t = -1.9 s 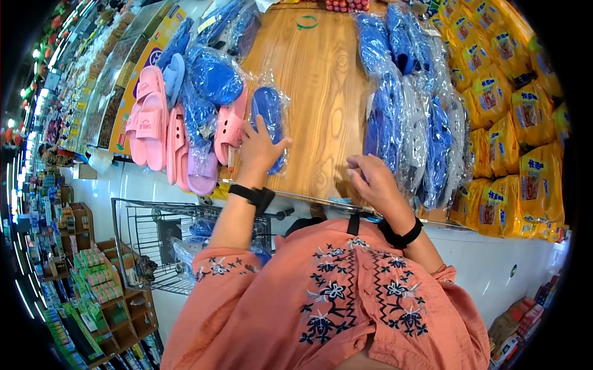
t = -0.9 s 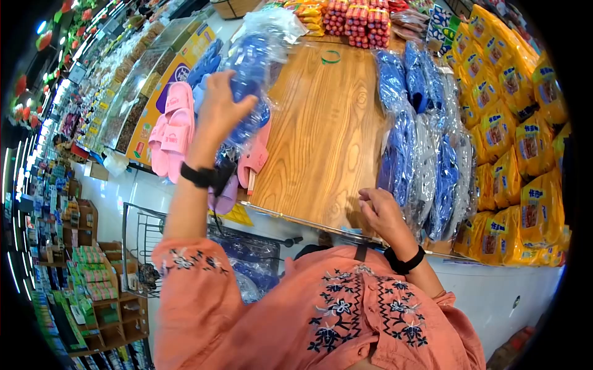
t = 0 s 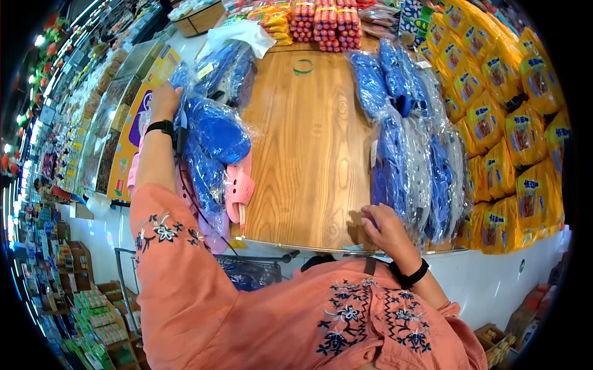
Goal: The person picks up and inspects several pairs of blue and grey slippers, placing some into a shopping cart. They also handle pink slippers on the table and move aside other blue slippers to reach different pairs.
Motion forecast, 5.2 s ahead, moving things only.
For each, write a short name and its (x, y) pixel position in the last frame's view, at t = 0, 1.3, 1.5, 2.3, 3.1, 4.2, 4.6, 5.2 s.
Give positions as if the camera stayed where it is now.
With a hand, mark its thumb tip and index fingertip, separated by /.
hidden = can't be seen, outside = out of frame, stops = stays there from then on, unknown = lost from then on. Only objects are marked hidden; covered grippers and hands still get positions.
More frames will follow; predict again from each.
small blue slippers in clear bag: (180, 80) (170, 99) stops
blue slippers in clear bag: (242, 76) (250, 74) (267, 79) (298, 90) (298, 90) (314, 96) (341, 72) (347, 70)
bagged blue slippers with yellowish tag: (213, 71) (220, 65) (233, 66) (261, 66) (255, 69) stops
left hand: (180, 90)/(166, 86) (249, 87)/(240, 88) (264, 89)/(255, 92) (288, 68)/(269, 62) (299, 150)/(271, 124) (298, 109)/(303, 108) (350, 100)/(331, 83) (346, 92)/(338, 80)
right hand: (366, 219)/(365, 211) (374, 198)/(373, 189) (373, 200)/(373, 191) (378, 205)/(376, 195) (372, 204)/(370, 191) (365, 149)/(365, 141) (368, 130)/(369, 121) (360, 106)/(356, 92)

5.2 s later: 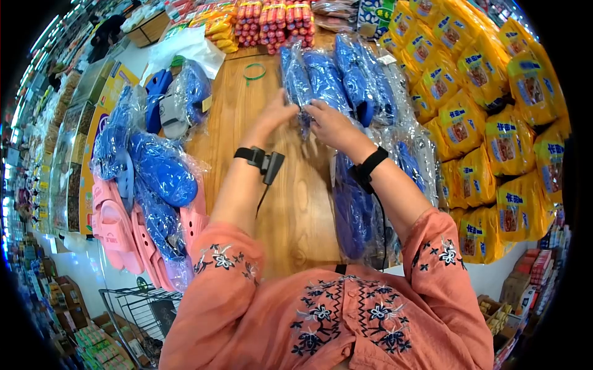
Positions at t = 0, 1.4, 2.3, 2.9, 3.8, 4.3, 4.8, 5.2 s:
bagged blue slippers with yellowish tag: (194, 90) (231, 113) (268, 79) (271, 79) stops
bagged blue slippers with bear logo: (163, 222) (163, 222) (163, 222) (163, 222) (162, 226) (152, 208) (151, 215) (151, 207)
left hand: (297, 105)/(288, 91) (243, 130)/(239, 124) (284, 104)/(266, 92) (285, 110)/(261, 93) (189, 250)/(151, 249) (170, 240)/(150, 234) (153, 248)/(140, 239) (173, 227)/(137, 219)
right hand: (313, 124)/(307, 106) (315, 124)/(315, 119) (312, 128)/(311, 113) (316, 140)/(317, 126) (329, 263)/(323, 243) (326, 268)/(319, 250) (307, 268)/(300, 251) (210, 212)/(218, 182)

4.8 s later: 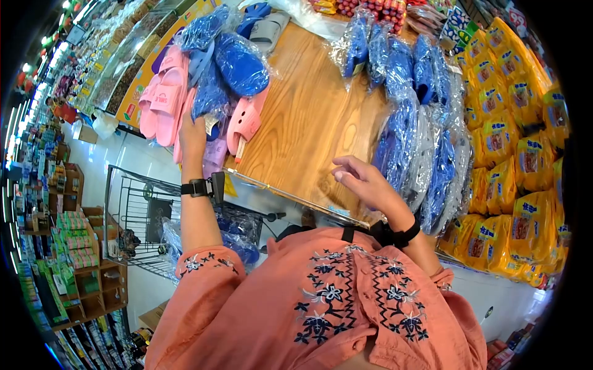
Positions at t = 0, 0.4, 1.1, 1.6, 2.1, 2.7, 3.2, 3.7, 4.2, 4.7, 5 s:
bagged blue SPORT slippers: (241, 64) (241, 64) (240, 60) (258, 63) (340, 133) (385, 147) (403, 145) (411, 175) (405, 187) (428, 148) (449, 141)
left hand: (200, 116)/(191, 107) (231, 103)/(199, 88) (222, 107)/(200, 92) (227, 106)/(203, 93) (287, 106)/(306, 99) (353, 110)/(370, 104) (397, 144)/(409, 134) (413, 174)/(433, 171) (420, 193)/(439, 187) (415, 148)/(425, 157) (452, 130)/(444, 124)
right hand: (338, 176)/(336, 164) (278, 92)/(291, 82) (247, 60)/(247, 60) (277, 61)/(274, 63) (385, 171)/(379, 151) (422, 207)/(418, 179) (430, 205)/(434, 180) (403, 272)/(416, 249) (433, 273)/(438, 263) (456, 231)/(460, 180) (463, 189)/(465, 154)

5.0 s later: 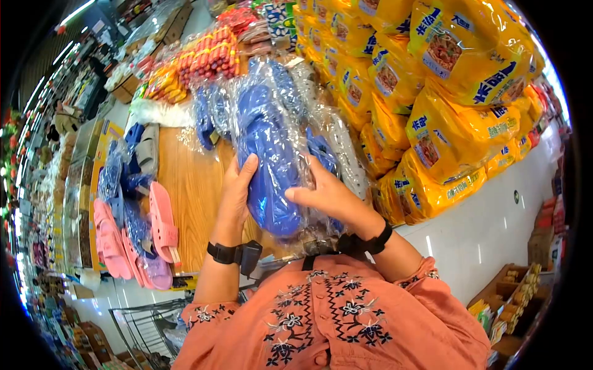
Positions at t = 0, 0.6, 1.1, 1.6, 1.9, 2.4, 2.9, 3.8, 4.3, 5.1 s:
bagged blue SPORT slippers: (270, 157) (283, 87) (237, 71) (239, 98) stops
left hand: (252, 153)/(259, 146) (276, 76)/(277, 77) (231, 57)/(231, 56) (237, 90)/(225, 92) (208, 126)/(198, 123) (107, 192)/(103, 196) (110, 190)/(114, 191) (102, 179)/(104, 182) (167, 201)/(155, 197) (143, 225)/(125, 223)
right hand: (289, 195)/(294, 152) (323, 147)/(327, 133) (338, 165)/(338, 151) (326, 177)/(324, 163) (307, 190)/(304, 177) (253, 215)/(250, 206) (243, 213)/(242, 204) (239, 219)/(239, 213) (240, 224)/(239, 217) (240, 230)/(238, 224)

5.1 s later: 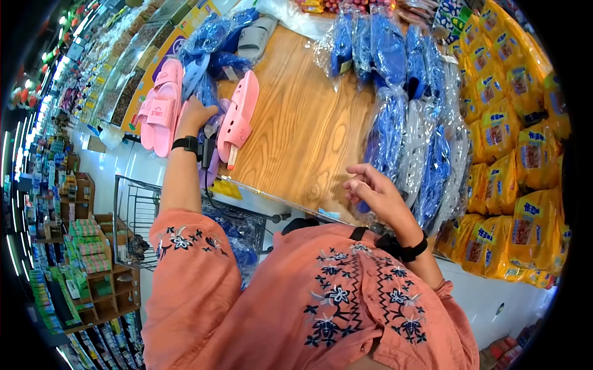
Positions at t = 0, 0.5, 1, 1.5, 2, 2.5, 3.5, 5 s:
bagged blue slippers with bear logo: (206, 100) (205, 105) (281, 107) (385, 156) (363, 161) (361, 168) (347, 128) (355, 148)
left hand: (215, 109)/(193, 96) (195, 107)/(184, 92) (255, 128)/(254, 108) (354, 164)/(365, 150) (361, 187)/(368, 171) (365, 206)/(363, 179) (355, 149)/(329, 122) (274, 219)/(260, 202)
right hand: (355, 182)/(349, 172) (356, 183)/(350, 173) (357, 148)/(352, 133) (400, 166)/(399, 139) (389, 235)/(383, 203) (388, 238)/(389, 197) (393, 221)/(394, 195) (304, 238)/(303, 224)

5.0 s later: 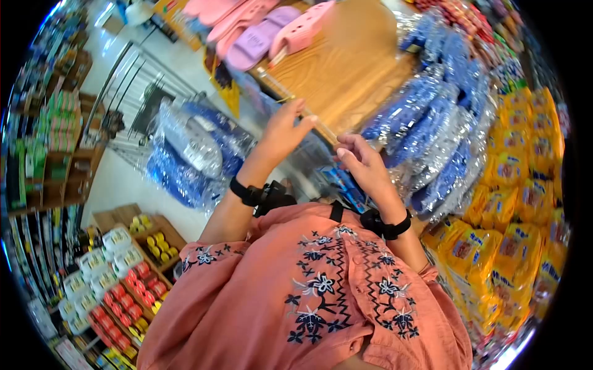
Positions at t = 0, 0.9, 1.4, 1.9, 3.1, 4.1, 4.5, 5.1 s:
grey slippers in clear bag: (190, 139) (183, 143) (175, 143) (189, 128) (272, 96) (399, 84) (386, 81) (363, 82)
left hand: (314, 120)/(302, 100) (190, 163)/(188, 158) (184, 164)/(187, 159) (167, 141)/(190, 129) (269, 115)/(267, 97) (380, 117)/(377, 88) (363, 120)/(361, 83) (321, 112)/(311, 85)
right hand: (340, 151)/(338, 140) (193, 151)/(213, 134) (192, 155)/(204, 138) (222, 129)/(218, 124) (287, 138)/(286, 124) (373, 145)/(376, 135) (353, 125)/(351, 118) (340, 116)/(337, 109)

